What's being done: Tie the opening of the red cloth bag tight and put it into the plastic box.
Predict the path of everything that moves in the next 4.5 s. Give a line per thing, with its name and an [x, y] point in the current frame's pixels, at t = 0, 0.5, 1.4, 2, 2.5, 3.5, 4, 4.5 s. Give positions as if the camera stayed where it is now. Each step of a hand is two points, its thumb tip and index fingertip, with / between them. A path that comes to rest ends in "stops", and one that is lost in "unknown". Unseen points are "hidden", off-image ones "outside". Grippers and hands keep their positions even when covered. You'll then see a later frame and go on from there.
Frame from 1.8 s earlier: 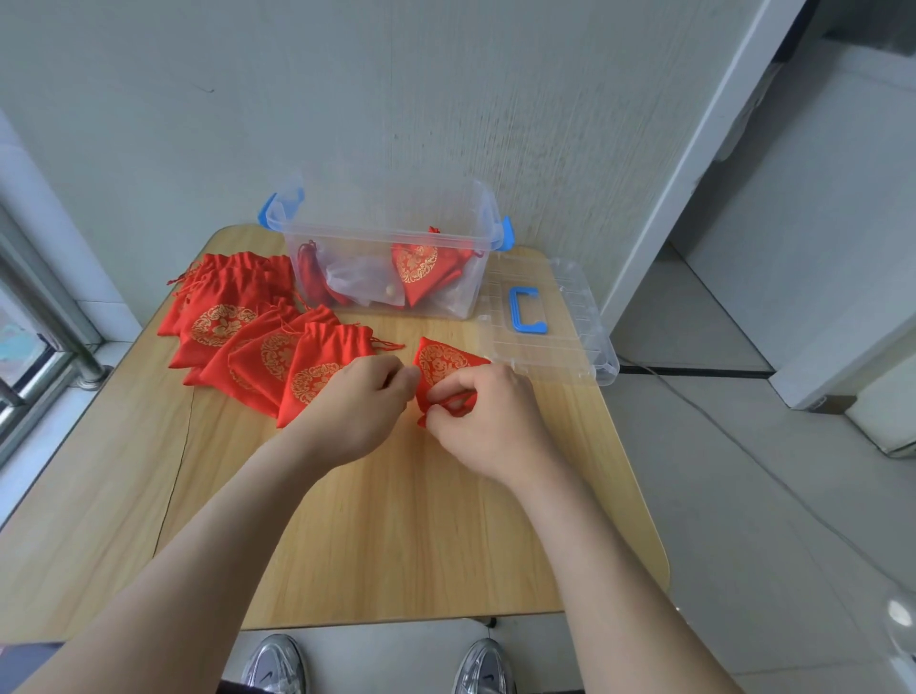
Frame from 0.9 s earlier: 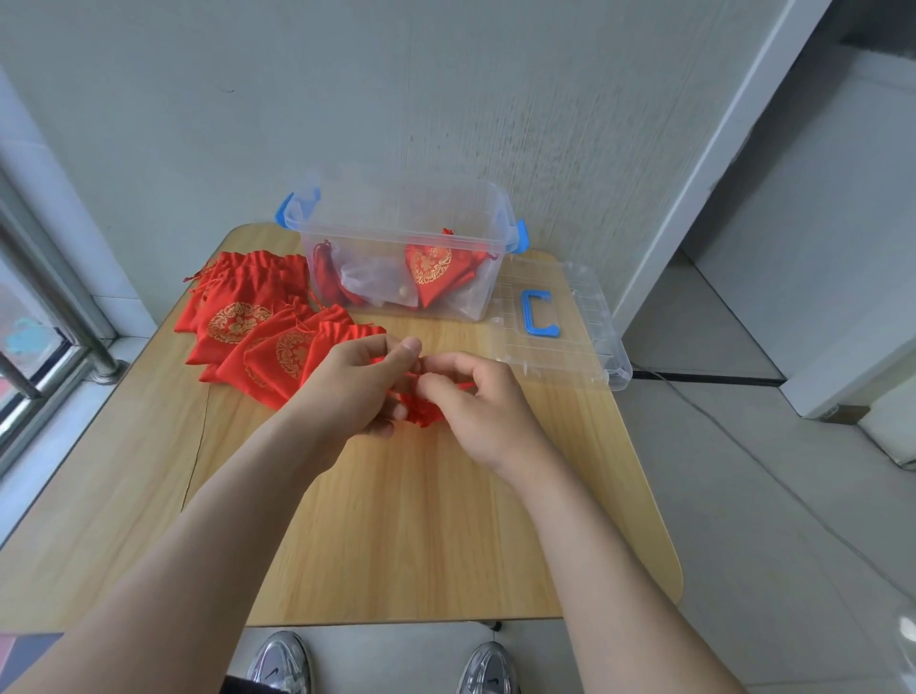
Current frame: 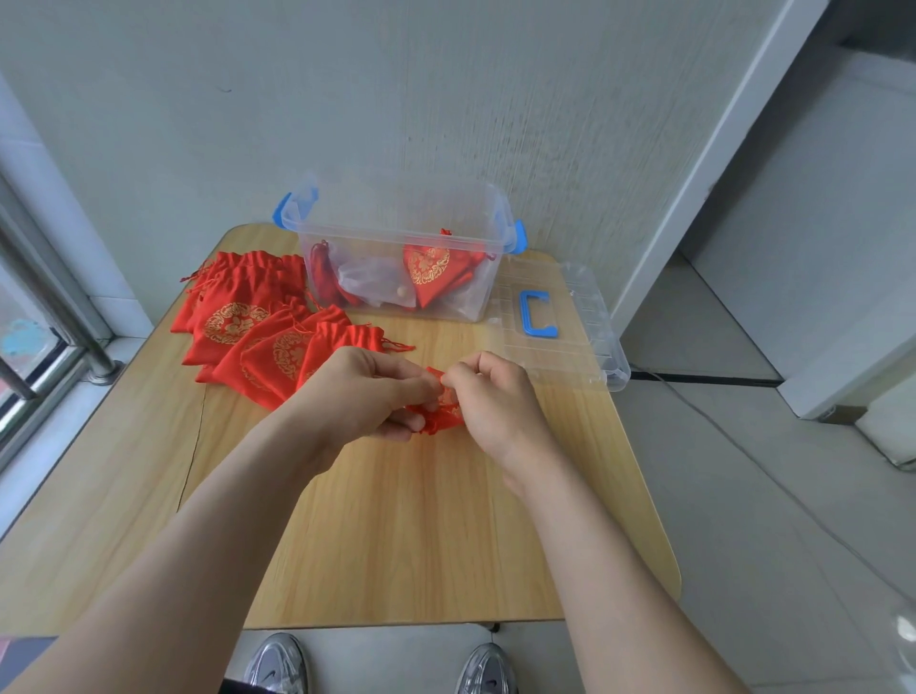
red drawstring bag with gold emblem: [438, 401] [425, 394] [428, 391] [416, 385] [428, 390] [467, 422] [449, 416] [436, 402]
left hand: [436, 389]/[436, 398] [425, 419]/[425, 425] [422, 392]/[425, 408] [425, 395]/[410, 377] [414, 389]/[419, 370] [433, 385]/[434, 397] [424, 341]/[416, 390] [415, 352]/[402, 373]
right hand: [453, 372]/[448, 387] [457, 391]/[444, 372] [424, 403]/[420, 383] [438, 391]/[422, 389] [441, 387]/[429, 391] [446, 386]/[442, 384] [441, 389]/[432, 393] [428, 401]/[425, 397]

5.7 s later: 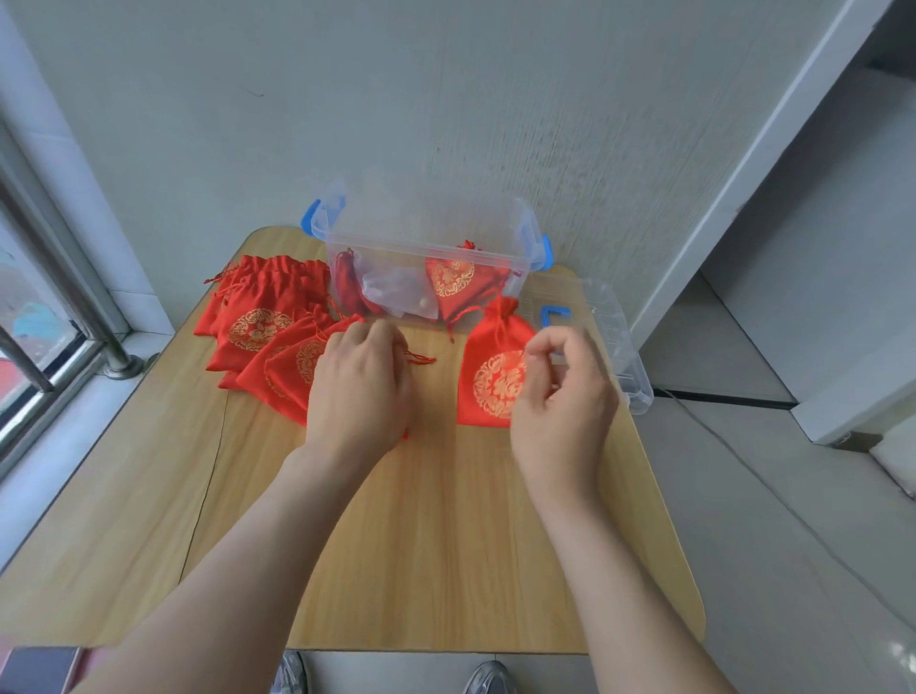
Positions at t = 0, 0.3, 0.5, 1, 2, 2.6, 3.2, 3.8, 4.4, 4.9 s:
red drawstring bag with gold emblem: [497, 372] [491, 310] [478, 249] [447, 258] [421, 234] stops
red drawstring bag with gold emblem: [358, 386] [358, 386] [358, 386] [360, 364] [434, 337] [464, 333] [485, 354] [484, 361] [450, 354] [448, 378]
left hand: [392, 352]/[394, 359] [383, 370]/[383, 362] [373, 366]/[356, 353] [334, 373]/[334, 365] [392, 330]/[416, 315] [415, 318]/[433, 305] [428, 319]/[428, 335] [385, 321]/[404, 331] [331, 312]/[348, 309] [353, 329]/[364, 316]
right hand: [547, 364]/[533, 352] [535, 315]/[512, 281] [510, 260]/[495, 221] [486, 226]/[486, 207] [487, 337]/[495, 299] [499, 322]/[480, 295] [528, 325]/[515, 306] [550, 346]/[542, 317] [550, 357]/[543, 336] [527, 359]/[526, 327]

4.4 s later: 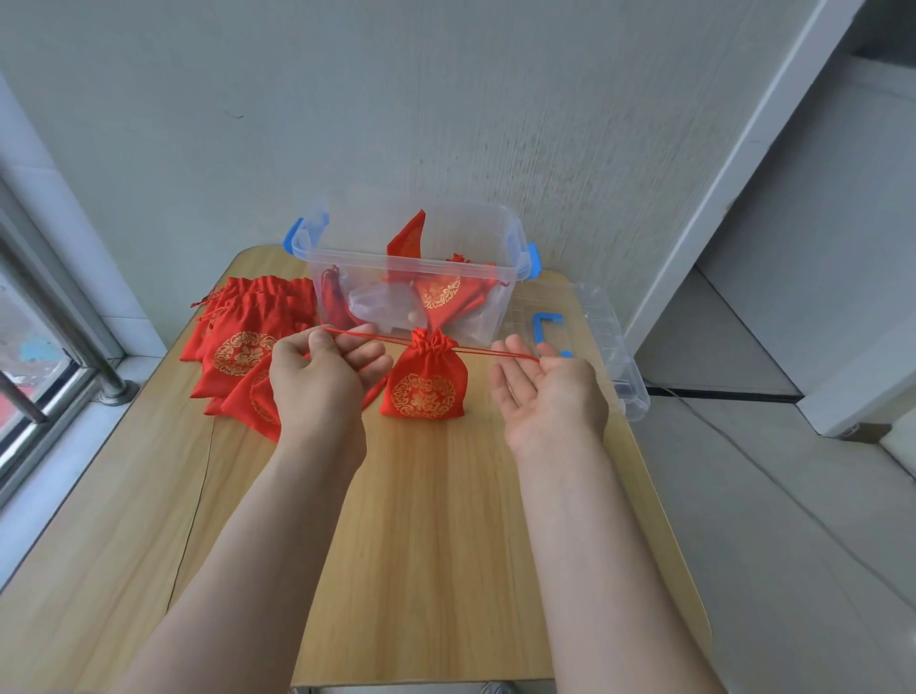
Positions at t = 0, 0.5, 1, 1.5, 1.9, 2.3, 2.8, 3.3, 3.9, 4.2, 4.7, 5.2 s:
red drawstring bag with gold emblem: [425, 379] [424, 404] [428, 456] [440, 442] [444, 444] [442, 455] [447, 453] [435, 452] [440, 444] [439, 433] [445, 418] [444, 422]
left hand: [312, 335]/[330, 330] [336, 351]/[347, 336] [414, 372]/[423, 377] [433, 396]/[447, 405] [435, 400]/[446, 414] [446, 416]/[450, 430] [465, 414]/[462, 441] [444, 399]/[445, 424] [430, 423]/[440, 425] [421, 436]/[408, 389] [419, 424]/[440, 418] [424, 395]/[427, 423]
right hand: [539, 370]/[531, 347] [516, 372]/[513, 340] [446, 400]/[421, 401] [434, 371]/[436, 387] [455, 375]/[446, 383] [474, 373]/[451, 362] [460, 369]/[458, 353] [435, 417]/[441, 377] [442, 410]/[425, 406] [452, 397]/[447, 418] [457, 389]/[446, 412] [458, 396]/[450, 409]

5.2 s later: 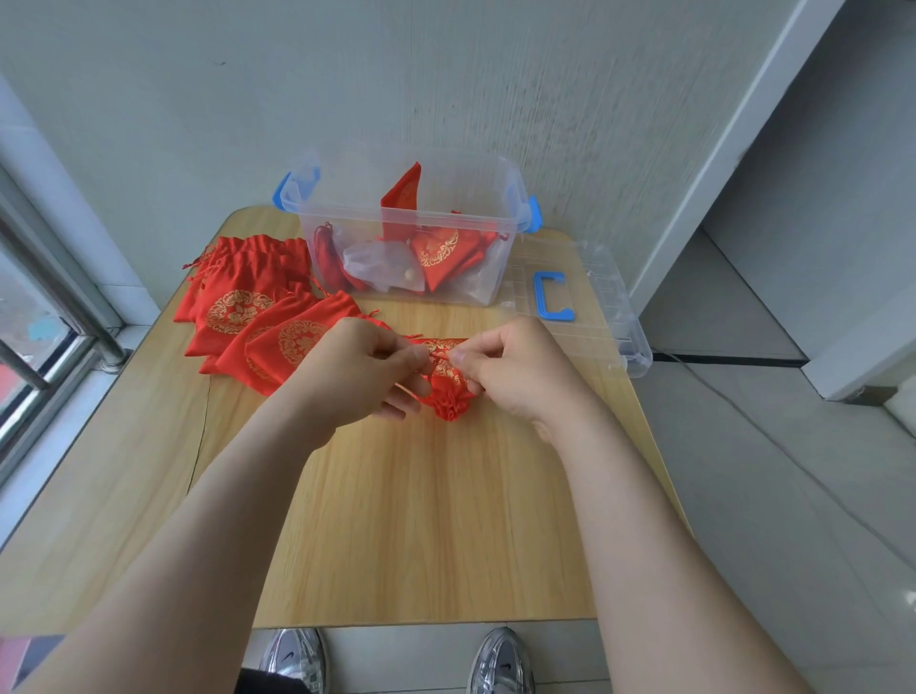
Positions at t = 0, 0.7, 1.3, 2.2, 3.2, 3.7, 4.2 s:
left hand: [421, 349]/[424, 377] [371, 381]/[386, 402] [414, 362]/[407, 404] [427, 356]/[407, 386] [423, 345]/[431, 379] [437, 357]/[433, 381] [427, 384]/[426, 399]
right hand: [455, 350]/[447, 363] [469, 371]/[476, 400] [470, 383]/[471, 395] [455, 374]/[470, 396] [417, 362]/[427, 367] [448, 354]/[452, 370] [464, 342]/[457, 358]

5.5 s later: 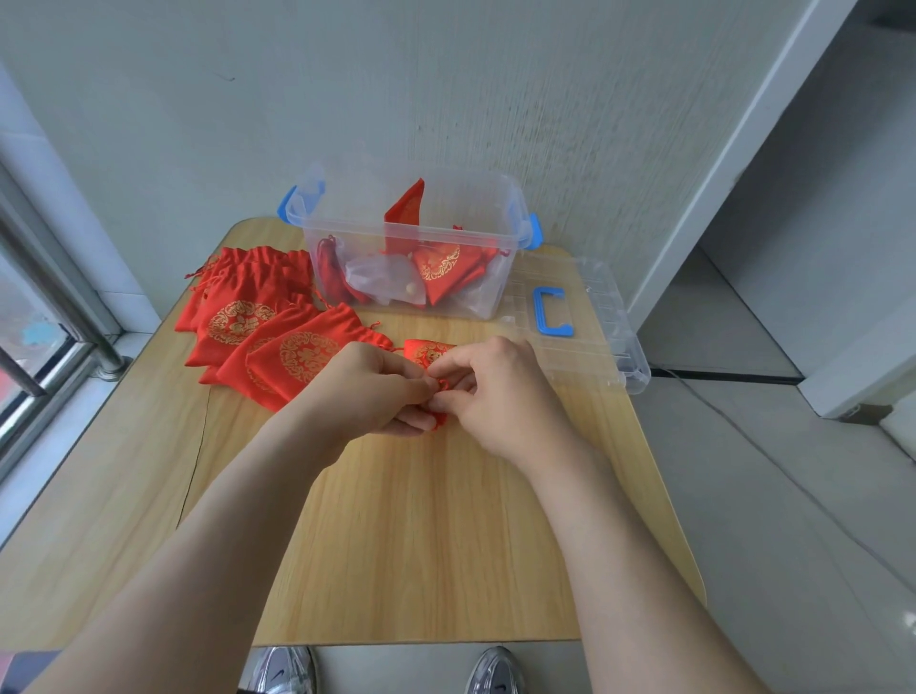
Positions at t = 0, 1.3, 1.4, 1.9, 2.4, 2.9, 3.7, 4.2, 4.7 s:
red drawstring bag with gold emblem: [431, 371] [458, 363] [461, 361] [447, 366] [446, 367] [440, 368] [446, 377] [476, 311] [475, 188]
left hand: [430, 386]/[436, 401] [439, 376]/[442, 367] [448, 377]/[445, 365] [413, 349]/[401, 383] [433, 340]/[421, 362] [416, 338]/[403, 365] [397, 324]/[411, 360] [377, 352]/[395, 343] [350, 371]/[368, 346]
right hand: [435, 397]/[423, 379] [443, 373]/[444, 367] [446, 373]/[445, 365] [443, 370]/[444, 364] [430, 378]/[433, 379] [456, 376]/[442, 386] [463, 414]/[451, 395] [490, 306]/[516, 293] [488, 188]/[493, 181]

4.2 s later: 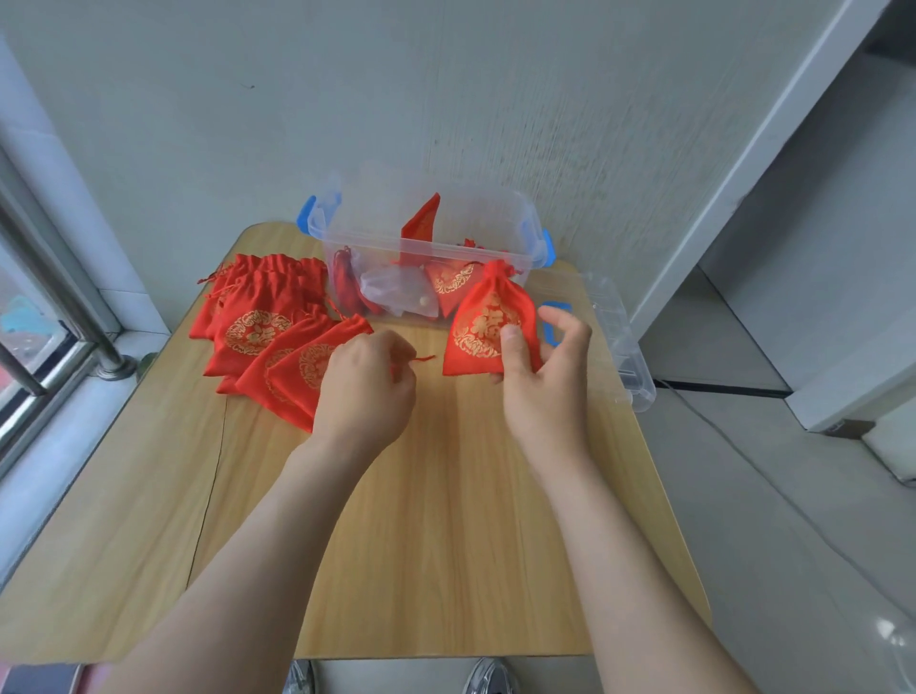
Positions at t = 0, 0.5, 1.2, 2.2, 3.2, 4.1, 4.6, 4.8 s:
red drawstring bag with gold emblem: [490, 326] [493, 207] [462, 273] stops
red drawstring bag with gold emblem: [313, 366] [318, 368] [338, 372] [453, 355] [470, 332] [460, 352] [460, 371] [450, 394]
left hand: [395, 366]/[411, 357] [366, 384]/[382, 358] [347, 400]/[348, 356] [443, 331]/[435, 314] [395, 321]/[419, 300] [346, 328]/[359, 321] [388, 336]/[397, 319] [398, 336]/[409, 328]
right hand: [509, 327]/[534, 314] [510, 212]/[515, 204] [473, 301]/[463, 279] [485, 335]/[469, 343] [548, 308]/[512, 301] [582, 350]/[533, 339] [489, 344]/[475, 353] [468, 386]/[453, 383]

